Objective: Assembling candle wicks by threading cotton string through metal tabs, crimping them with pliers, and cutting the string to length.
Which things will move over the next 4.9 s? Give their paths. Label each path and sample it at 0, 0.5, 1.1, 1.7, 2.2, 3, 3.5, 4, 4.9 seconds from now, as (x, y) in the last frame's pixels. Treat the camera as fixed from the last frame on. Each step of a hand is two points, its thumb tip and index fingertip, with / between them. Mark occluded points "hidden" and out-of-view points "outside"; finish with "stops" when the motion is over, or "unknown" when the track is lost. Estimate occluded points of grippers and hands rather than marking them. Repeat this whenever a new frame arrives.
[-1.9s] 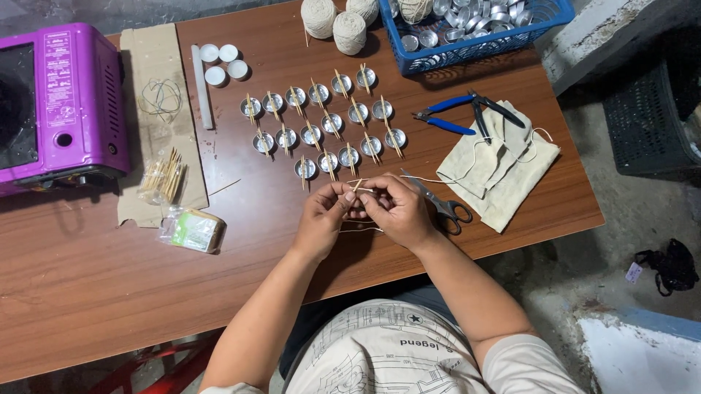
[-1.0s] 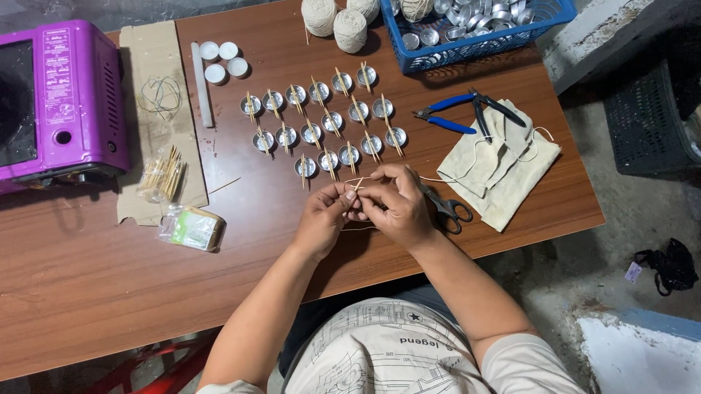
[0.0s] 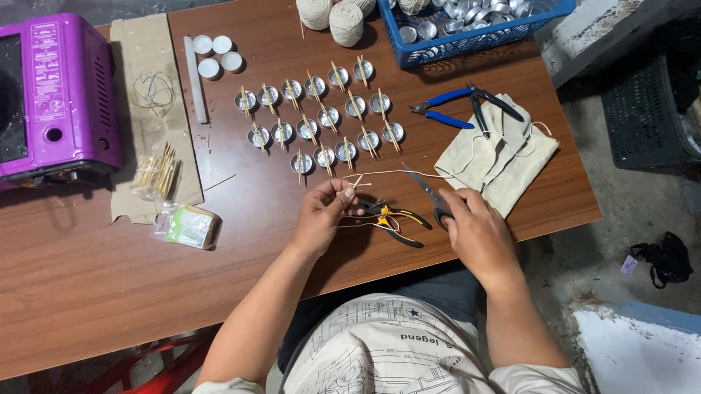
toothpick wick holder with short wick: (356, 184) (364, 192) (365, 195) (364, 192) (356, 189) (359, 188) (359, 189) (361, 189) (347, 182)
black-handled scissors: (434, 199) (458, 210) (491, 232) (521, 217) (410, 244) (392, 235) (388, 235) (390, 233) (443, 197)
long white cotton string: (416, 173) (416, 175) (418, 199) (416, 195) (420, 187) (417, 183) (417, 183) (420, 182) (403, 193)
right hand: (449, 220)/(444, 195) (469, 231)/(463, 203) (489, 244)/(486, 237) (532, 222)/(520, 234) (423, 266)/(398, 258) (390, 259)/(380, 247) (386, 260)/(376, 246) (382, 259)/(376, 244) (451, 223)/(447, 211)

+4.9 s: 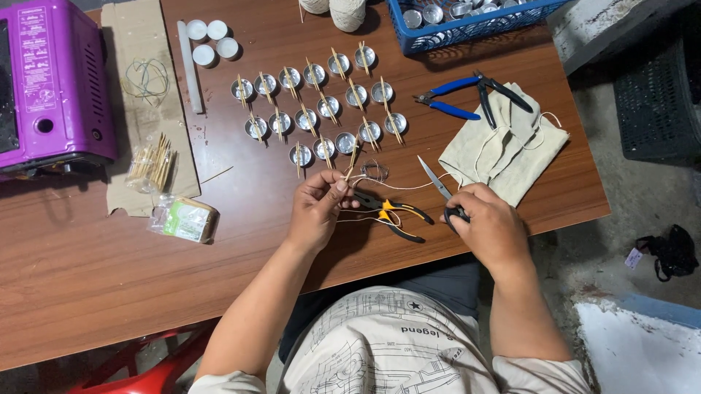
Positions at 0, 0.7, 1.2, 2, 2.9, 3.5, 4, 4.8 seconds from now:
yellow and black needle-nose pliers: (386, 210) (386, 210) (405, 206) (417, 239) (444, 226) (431, 216) (403, 225) (383, 226)
right hand: (454, 219)/(451, 206) (400, 239)/(400, 199) (405, 228)/(420, 201) (423, 235)/(429, 234) (467, 229)/(477, 242) (441, 223)/(412, 209) (406, 233)/(411, 245) (389, 230)/(392, 244)

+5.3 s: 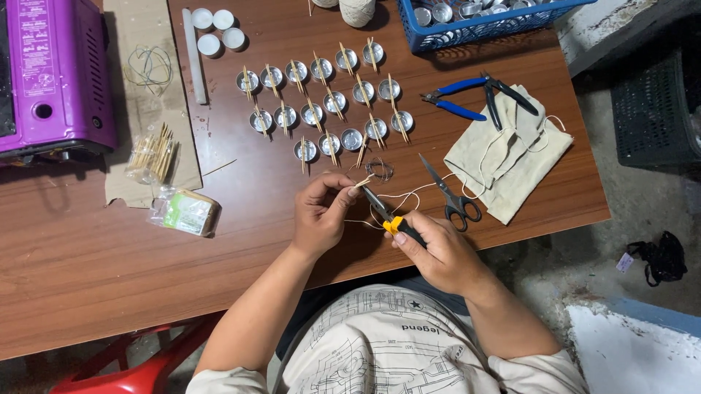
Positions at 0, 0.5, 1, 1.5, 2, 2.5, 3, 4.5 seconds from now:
toothpick wick holder with short wick: (363, 183) (365, 188) (370, 193) (367, 197) (356, 190) (363, 182) (367, 177) (363, 182)
yellow and black needle-nose pliers: (392, 224) (397, 224) (404, 222) (403, 223) (399, 220) (402, 214) (405, 210) (397, 218)
left hand: (356, 186)/(353, 185) (357, 189)/(357, 189) (363, 192)/(361, 192) (360, 195)/(357, 186) (352, 185)/(350, 176) (362, 200)/(370, 197) (371, 196)/(368, 185) (364, 201)/(367, 201)
right hand: (396, 231)/(392, 243) (402, 230)/(400, 244) (408, 224)/(408, 236) (402, 229)/(406, 236) (393, 232)/(405, 229) (399, 226)/(409, 226) (395, 221)/(410, 218) (399, 226)/(399, 231)

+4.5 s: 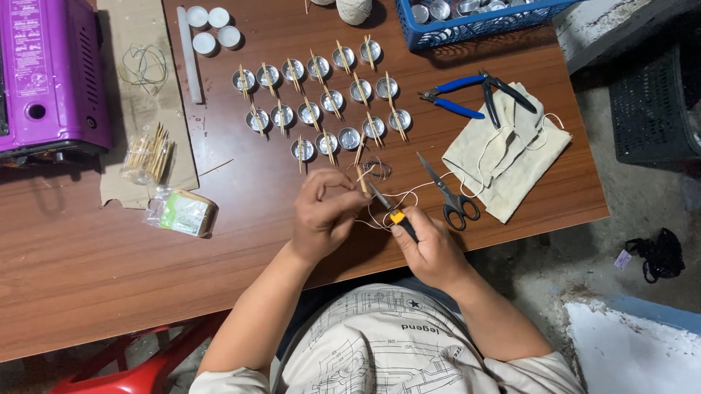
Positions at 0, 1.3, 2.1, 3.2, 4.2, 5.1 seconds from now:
toothpick wick holder with short wick: (363, 181) (359, 188) (360, 196) (364, 187) (349, 193) (365, 184)
yellow and black needle-nose pliers: (396, 217) (391, 221) (394, 227) (394, 220) (385, 228) (394, 223)
left hand: (363, 199)/(366, 200) (364, 190)/(362, 182) (351, 187)/(357, 187) (374, 200)/(365, 181) (352, 188)/(349, 162) (370, 194)/(367, 185)
right hand: (398, 225)/(398, 229) (393, 227)/(393, 232) (399, 231)/(398, 244) (396, 226)/(396, 234) (388, 236)/(390, 241) (397, 227)/(392, 244)

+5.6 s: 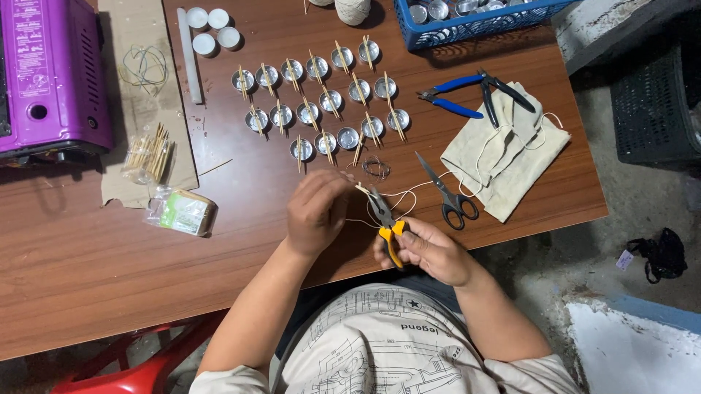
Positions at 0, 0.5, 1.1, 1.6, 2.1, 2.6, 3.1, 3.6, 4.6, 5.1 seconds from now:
toothpick wick holder with short wick: (360, 189) (346, 175) (367, 186) (371, 188) (368, 186) (371, 186) (367, 185) (370, 183) (369, 181) (365, 177)
yellow and black needle-nose pliers: (390, 230) (399, 212) stops
left hand: (349, 185)/(356, 188) (355, 186)/(353, 175) (376, 200)/(372, 188) (374, 201)/(371, 191) (373, 197)/(371, 188) (376, 201)/(373, 191) (371, 197)/(368, 190) (372, 195)/(368, 186) (370, 195)/(366, 186) (365, 193)/(363, 185)
right hand: (400, 229)/(396, 244) (396, 222)/(409, 226) (394, 214)/(391, 204) (379, 205)/(372, 195) (379, 207)/(369, 195) (380, 206)/(374, 189) (378, 207)/(369, 192) (387, 198)/(388, 180) (402, 188)/(396, 187) outside

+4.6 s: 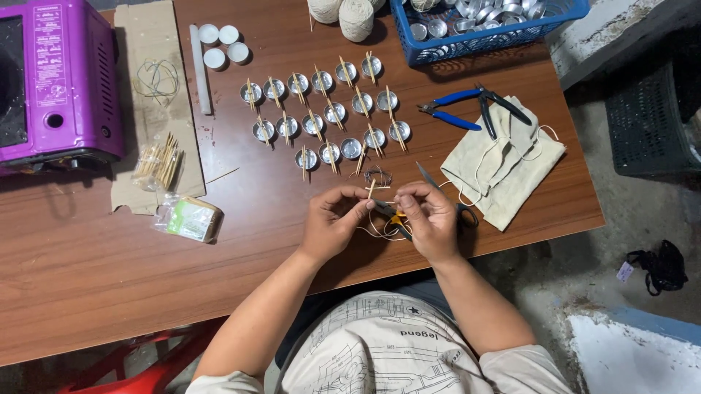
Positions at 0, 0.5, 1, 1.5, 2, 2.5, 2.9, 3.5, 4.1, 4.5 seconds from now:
toothpick wick holder with short wick: (371, 189) (368, 185) (372, 185) (372, 188) (363, 180) (252, 178) (270, 165) (223, 168) (235, 178) (245, 182)
small aluminium tealight cup: hidden hidden hidden outside outside (277, 168) (279, 175) (334, 103) (404, 14) outside
left hand: (372, 203)/(369, 194) (368, 201)/(366, 193) (372, 202)/(372, 196) (373, 204)/(371, 197) (366, 197)/(366, 190) (259, 190)/(257, 187) (276, 178)/(269, 175) (237, 178)/(228, 185) (246, 192)/(239, 193) (254, 196)/(247, 196)
right hand: (403, 196)/(398, 195) outside outside/(473, 6) outside outside/(428, 0) (274, 168)/(288, 172) (345, 157)/(341, 151) (272, 181)/(273, 183) (378, 17)/(374, 7) outside

